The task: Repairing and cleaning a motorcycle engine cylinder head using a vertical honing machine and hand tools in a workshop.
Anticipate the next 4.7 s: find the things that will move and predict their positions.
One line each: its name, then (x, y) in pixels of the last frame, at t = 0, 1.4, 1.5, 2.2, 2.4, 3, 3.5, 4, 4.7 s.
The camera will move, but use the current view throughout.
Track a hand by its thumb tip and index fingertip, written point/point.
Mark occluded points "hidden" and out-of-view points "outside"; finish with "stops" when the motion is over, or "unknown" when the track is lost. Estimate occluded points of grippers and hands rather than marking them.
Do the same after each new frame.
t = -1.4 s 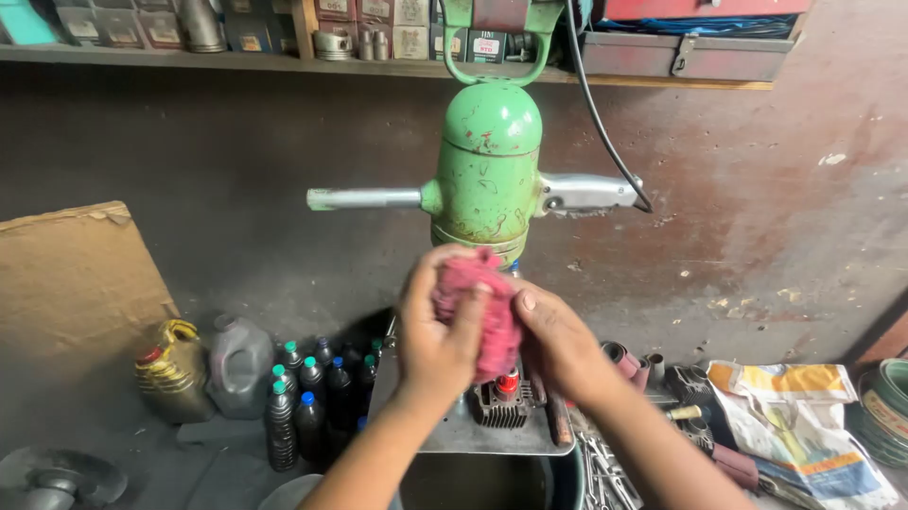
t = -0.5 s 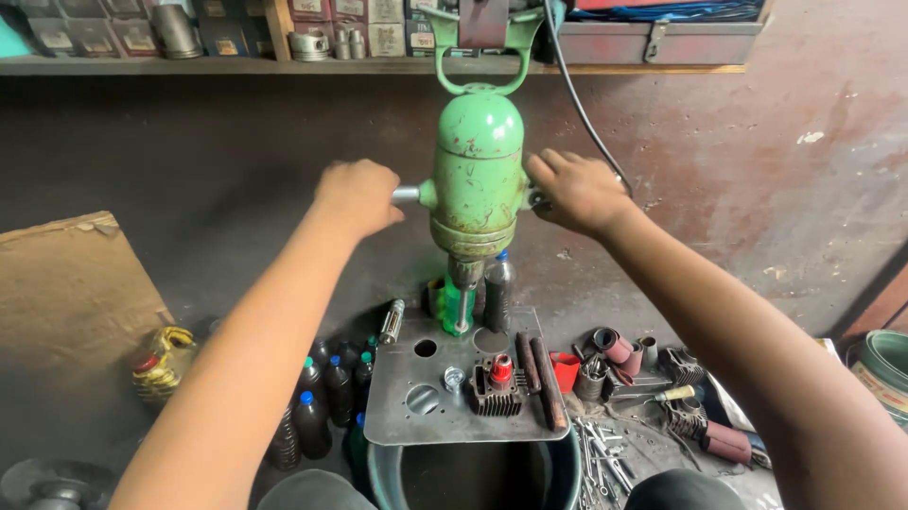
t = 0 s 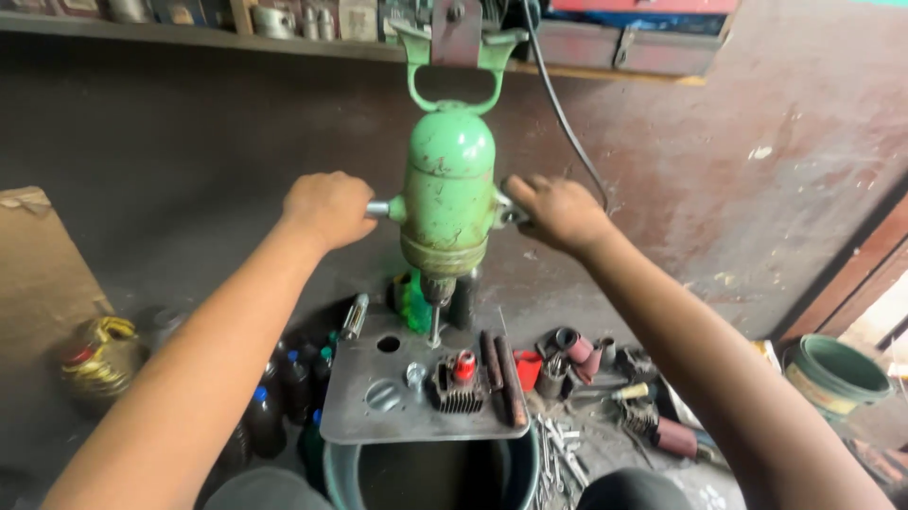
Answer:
green two-handled honing drill: (448, 198) (476, 192) (478, 176) (434, 188) (467, 179) (445, 189) (458, 201) (422, 193) (466, 219)
left hand: (371, 216)/(365, 210) (508, 276)/(488, 255) (502, 276)/(488, 254) (488, 259)/(468, 249) (484, 266)/(469, 245) (490, 260)/(471, 248) (447, 302)/(467, 277) (482, 261)/(469, 249) (456, 323)/(471, 292)
right hand: (525, 233)/(518, 191) (562, 268)/(553, 213) (563, 246)/(559, 206) (512, 274)/(541, 221) (557, 242)/(574, 197) (508, 280)/(539, 231) (543, 236)/(552, 189) (498, 269)/(521, 221) (549, 241)/(562, 192)

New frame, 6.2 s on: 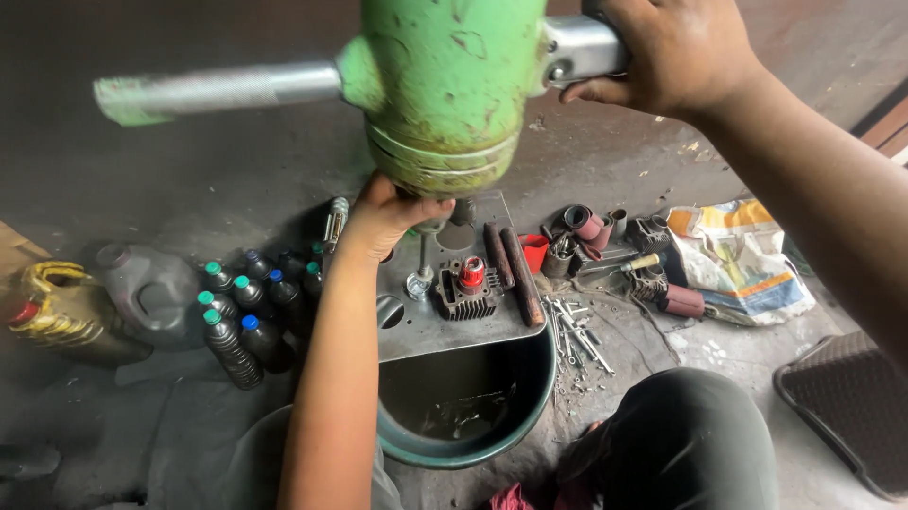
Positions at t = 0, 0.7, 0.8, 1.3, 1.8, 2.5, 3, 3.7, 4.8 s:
green two-handled honing drill: (448, 71) (392, 79) (420, 75) (482, 116) (415, 71) (541, 124) (421, 71) (481, 99) (407, 81)
left hand: (445, 211)/(442, 162) (452, 169)/(423, 151) (455, 181)/(436, 155) (421, 259)/(451, 188) (487, 184)/(454, 156) (463, 270)/(501, 215) (441, 209)/(439, 165) (447, 238)/(453, 206) (467, 177)/(436, 152)

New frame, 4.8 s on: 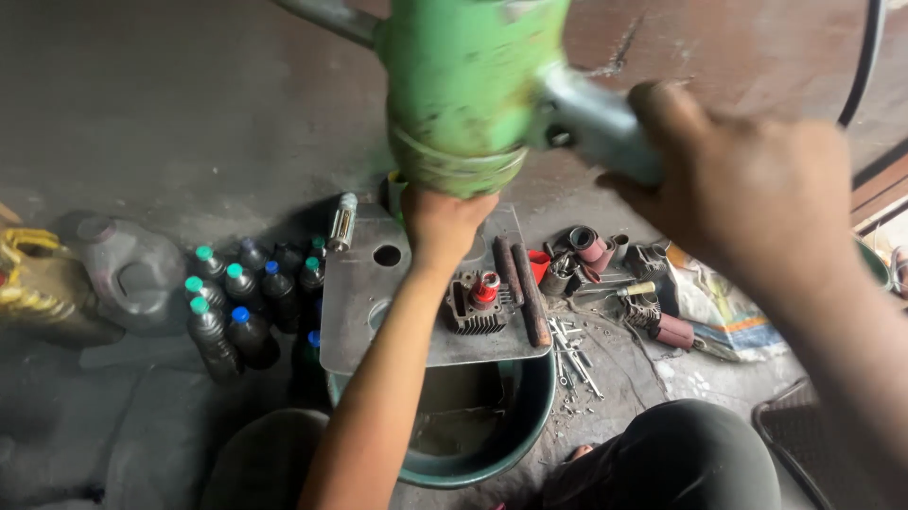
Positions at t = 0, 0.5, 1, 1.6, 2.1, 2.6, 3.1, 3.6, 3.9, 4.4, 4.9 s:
green two-handled honing drill: (468, 74) (547, 83) (509, 11) (447, 69) (488, 26) outside (517, 2) outside (524, 14) (528, 0) (550, 19)
left hand: (506, 180)/(478, 150) (485, 218)/(493, 171) (503, 140)/(457, 115) (472, 168)/(444, 139) (490, 173)/(491, 141) (528, 148)/(514, 110) (530, 151)/(510, 133) (534, 154)/(514, 127) (532, 174)/(511, 151) (527, 163)/(513, 125) (537, 149)/(498, 124)
right hand: (609, 183)/(663, 122) (622, 108)/(640, 48) (565, 66)/outside (543, 111)/(553, 68) (549, 157)/(599, 88) (471, 180)/(487, 133) (461, 188)/(476, 149) (465, 179)/(510, 131) (454, 187)/(472, 145) (449, 189)/(492, 141) (460, 175)/(507, 153)

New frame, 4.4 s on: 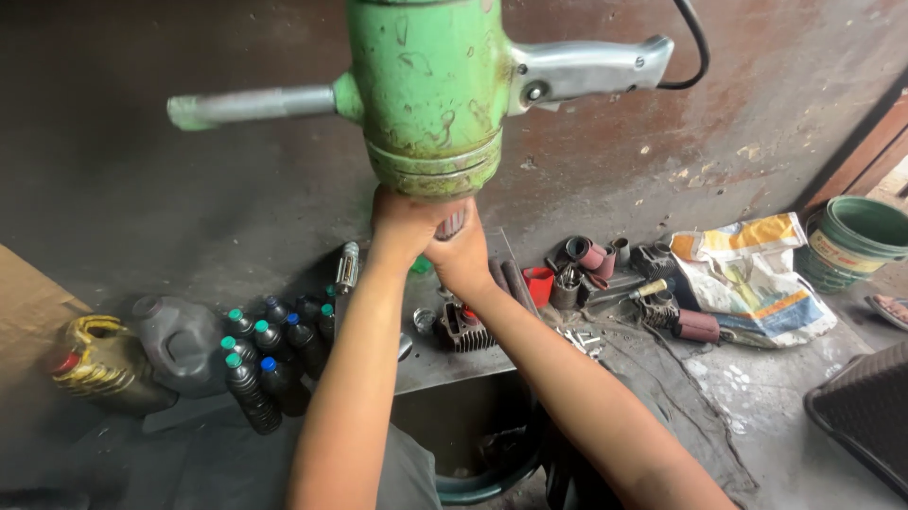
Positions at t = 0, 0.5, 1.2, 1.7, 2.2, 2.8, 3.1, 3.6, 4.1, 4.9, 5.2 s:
pink cloth rag: hidden hidden outside outside outside outside (568, 497) (528, 335) (580, 251) (576, 270) (531, 277)
green two-handled honing drill: (430, 74) (452, 82) (425, 103) (390, 123) (379, 223) stops
left hand: (465, 198)/(450, 170) (470, 185)/(434, 172) (458, 224)/(441, 203) (443, 254)/(440, 247) outside outside (552, 490)/(558, 485) (511, 314)/(519, 297) (531, 334)/(570, 312) (517, 293)/(530, 275) (506, 297)/(497, 255)
right hand: (412, 234)/(444, 186) (421, 220)/(460, 192) (414, 275)/(418, 271) (489, 315)/(474, 280) (516, 376)/(497, 347) (526, 385)/(509, 355) (520, 381)/(507, 352) (513, 306)/(508, 280) (616, 207)/(575, 192) (589, 235)/(554, 217) (499, 301)/(514, 249)

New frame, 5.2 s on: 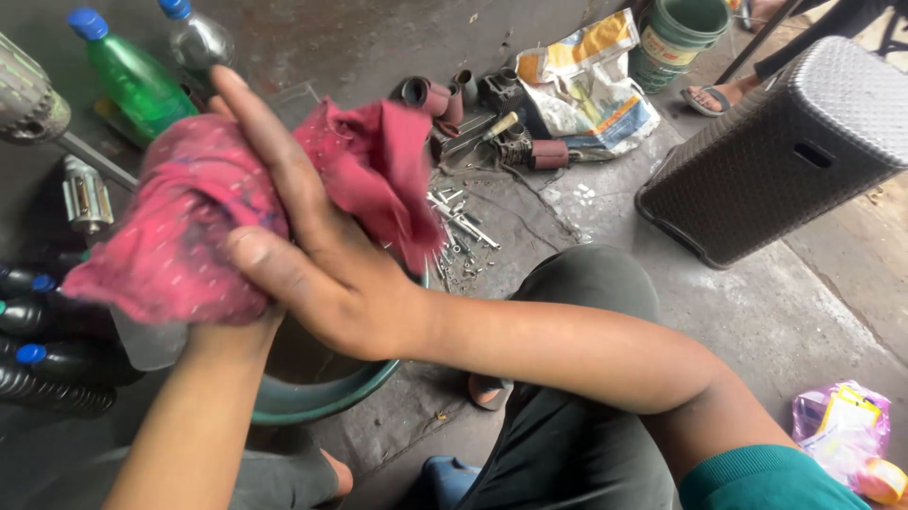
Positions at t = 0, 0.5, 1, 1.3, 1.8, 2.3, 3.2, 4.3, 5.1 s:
pink cloth rag: (234, 205) (240, 289) (408, 152) (315, 282) (228, 213) (256, 256) (440, 323) stops
red cylindrical honing tool: (275, 206) (275, 206) (275, 206) (275, 206) (275, 206) (275, 206) (275, 206) hidden (258, 224)
left hand: (307, 198)/(275, 131) (311, 261)/(290, 193) (318, 223)/(170, 118) (310, 251)/(185, 123) (214, 209)/(171, 112) (185, 197)/(180, 148) (575, 391)/(526, 339) (271, 250)/(239, 216) (289, 247)/(261, 223)
right hand: (251, 234)/(265, 120) (269, 248)/(243, 125) (380, 88)/(337, 53) (266, 220)/(240, 215) (262, 271)/(237, 206) (287, 177)/(253, 77) (405, 187)/(383, 162) (260, 229)/(279, 201) (270, 229)/(268, 201)

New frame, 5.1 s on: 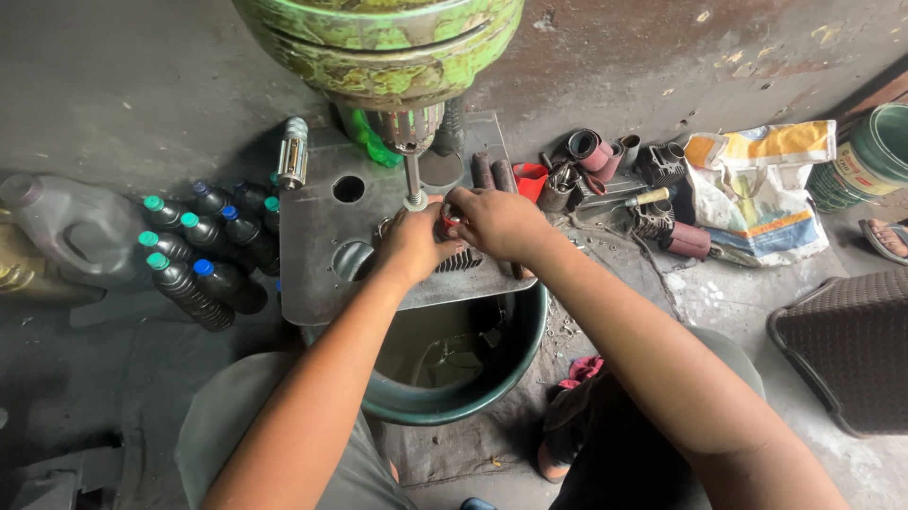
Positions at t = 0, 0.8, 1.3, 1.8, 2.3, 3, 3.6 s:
left hand: (460, 248)/(445, 219) (465, 245)/(450, 210) (463, 248)/(449, 206) (459, 251)/(446, 211) (454, 248)/(448, 212) (445, 243)/(433, 214) (444, 240)/(429, 221)
right hand: (456, 229)/(462, 204) (458, 230)/(459, 200) (459, 230)/(464, 202) (453, 233)/(458, 206) (456, 241)/(457, 206) (451, 246)/(450, 184) (464, 257)/(462, 209)

